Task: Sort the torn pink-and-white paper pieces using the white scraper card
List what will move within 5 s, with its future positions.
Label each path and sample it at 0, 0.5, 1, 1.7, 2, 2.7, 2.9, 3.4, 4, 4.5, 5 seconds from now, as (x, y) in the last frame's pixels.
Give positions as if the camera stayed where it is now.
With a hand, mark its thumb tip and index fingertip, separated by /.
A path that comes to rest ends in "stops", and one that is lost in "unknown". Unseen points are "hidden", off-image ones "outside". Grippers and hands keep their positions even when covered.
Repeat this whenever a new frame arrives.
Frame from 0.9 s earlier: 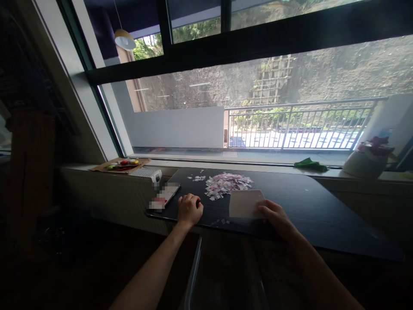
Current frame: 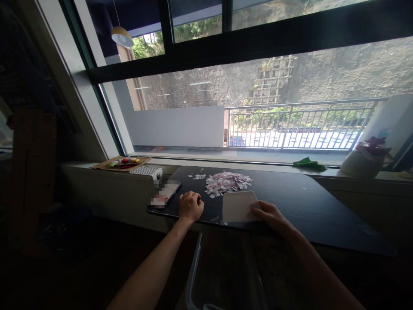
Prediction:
white scraper card: (240, 207) (243, 208) (234, 188) (262, 196) (263, 200) (266, 200) (265, 199) (268, 199) (267, 198) (263, 204) (270, 203)
left hand: (199, 201)/(201, 200) (199, 201)/(201, 200) (200, 201)/(203, 200) (206, 202)/(210, 203) (220, 205)/(223, 204) (237, 209)/(237, 210) (232, 200)/(232, 201) (246, 213)/(242, 214) (243, 206)/(244, 209) (218, 199)/(223, 201) (214, 206)/(217, 206)
right hand: (249, 209)/(248, 208) (253, 209)/(250, 208) (240, 192)/(239, 192) (272, 204)/(270, 202) (277, 205)/(274, 204) (278, 205)/(275, 205) (278, 205)/(275, 205) (281, 205)/(277, 204) (281, 205)/(277, 204) (277, 207)/(273, 206) (285, 209)/(280, 209)

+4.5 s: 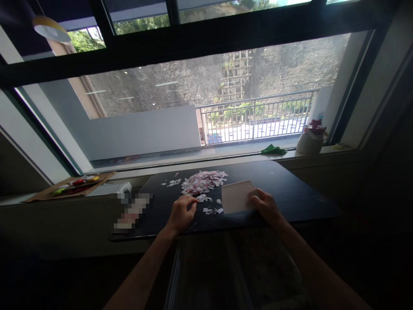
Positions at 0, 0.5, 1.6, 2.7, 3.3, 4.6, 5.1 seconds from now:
white scraper card: (238, 197) (245, 195) (249, 200) (244, 202) (254, 201) (273, 209) (277, 208)
left hand: (195, 203)/(200, 204) (192, 211)/(195, 211) (193, 212)/(196, 212) (193, 213)/(196, 210) (224, 220)/(227, 216) (187, 207)/(189, 205) (188, 207)/(189, 205)
right hand: (251, 197)/(248, 197) (257, 198)/(254, 198) (260, 203)/(259, 202) (256, 202)/(254, 203) (265, 202)/(266, 205) (287, 210)/(284, 212) (291, 210)/(288, 211)

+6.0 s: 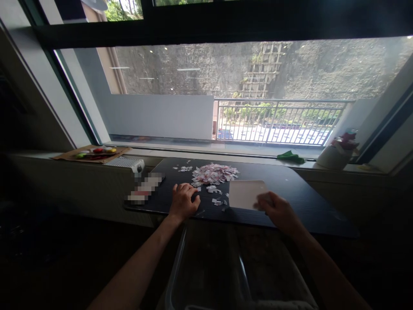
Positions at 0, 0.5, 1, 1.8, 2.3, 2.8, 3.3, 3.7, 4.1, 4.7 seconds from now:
white scraper card: (248, 195) (242, 193) (251, 197) (250, 204) (241, 207) (246, 200) (246, 195) (251, 190) (260, 197) (265, 195)
right hand: (259, 200)/(257, 201) (251, 197)/(249, 198) (262, 204)/(261, 205) (261, 209)/(260, 209) (254, 210)/(252, 211) (257, 205)/(258, 208) (256, 199)/(255, 199) (259, 195)/(259, 196) (269, 201)/(269, 202) (277, 199)/(277, 202)

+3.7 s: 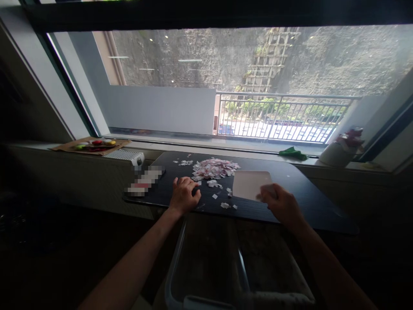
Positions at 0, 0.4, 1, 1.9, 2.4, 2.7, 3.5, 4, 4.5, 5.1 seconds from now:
white scraper card: (252, 185) (261, 192) (266, 190) (276, 207) (249, 193) (255, 189) (260, 195) (258, 204) (255, 206) (255, 192)
right hand: (260, 190)/(259, 192) (270, 196)/(270, 198) (278, 195)/(278, 198) (291, 212)/(287, 208) (262, 199)/(262, 197) (267, 197)/(267, 194) (272, 199)/(271, 197) (270, 212)/(271, 211) (265, 214)/(266, 212) (266, 200)/(267, 199)

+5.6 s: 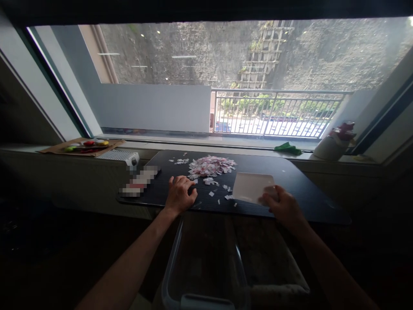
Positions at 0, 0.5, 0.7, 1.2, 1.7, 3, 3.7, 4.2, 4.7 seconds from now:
white scraper card: (253, 189) (256, 190) (242, 188) (271, 192) (271, 192) (271, 189) (264, 201) (259, 199) (251, 203)
left hand: (194, 189)/(196, 186) (195, 189)/(196, 186) (194, 189)/(196, 186) (195, 189)/(197, 186) (235, 204)/(237, 207) (232, 185)/(234, 184) (198, 188)/(200, 187) stops
right hand: (263, 194)/(264, 192) (267, 196)/(267, 194) (254, 194)/(253, 191) (282, 196)/(283, 194) (284, 199)/(286, 200) (282, 198)/(281, 198) (279, 206)/(280, 207) (270, 207)/(272, 206) (262, 210)/(263, 210)

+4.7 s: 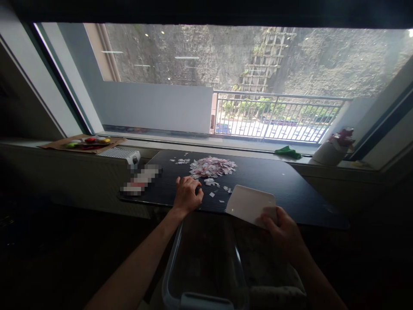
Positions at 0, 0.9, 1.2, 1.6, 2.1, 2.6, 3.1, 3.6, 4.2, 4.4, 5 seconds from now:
white scraper card: (251, 205) (244, 195) (277, 189) (270, 197) (267, 197) (272, 202) (274, 199) (280, 202) (271, 201) (274, 202) (263, 186)
right hand: (263, 212)/(263, 212) (256, 202)/(258, 200) (286, 197)/(289, 195) (282, 202)/(282, 198) (278, 204)/(279, 198) (284, 208)/(284, 204) (285, 207)/(283, 202) (290, 209)/(289, 204) (283, 208)/(283, 203) (286, 208)/(285, 202) (272, 195)/(274, 190)

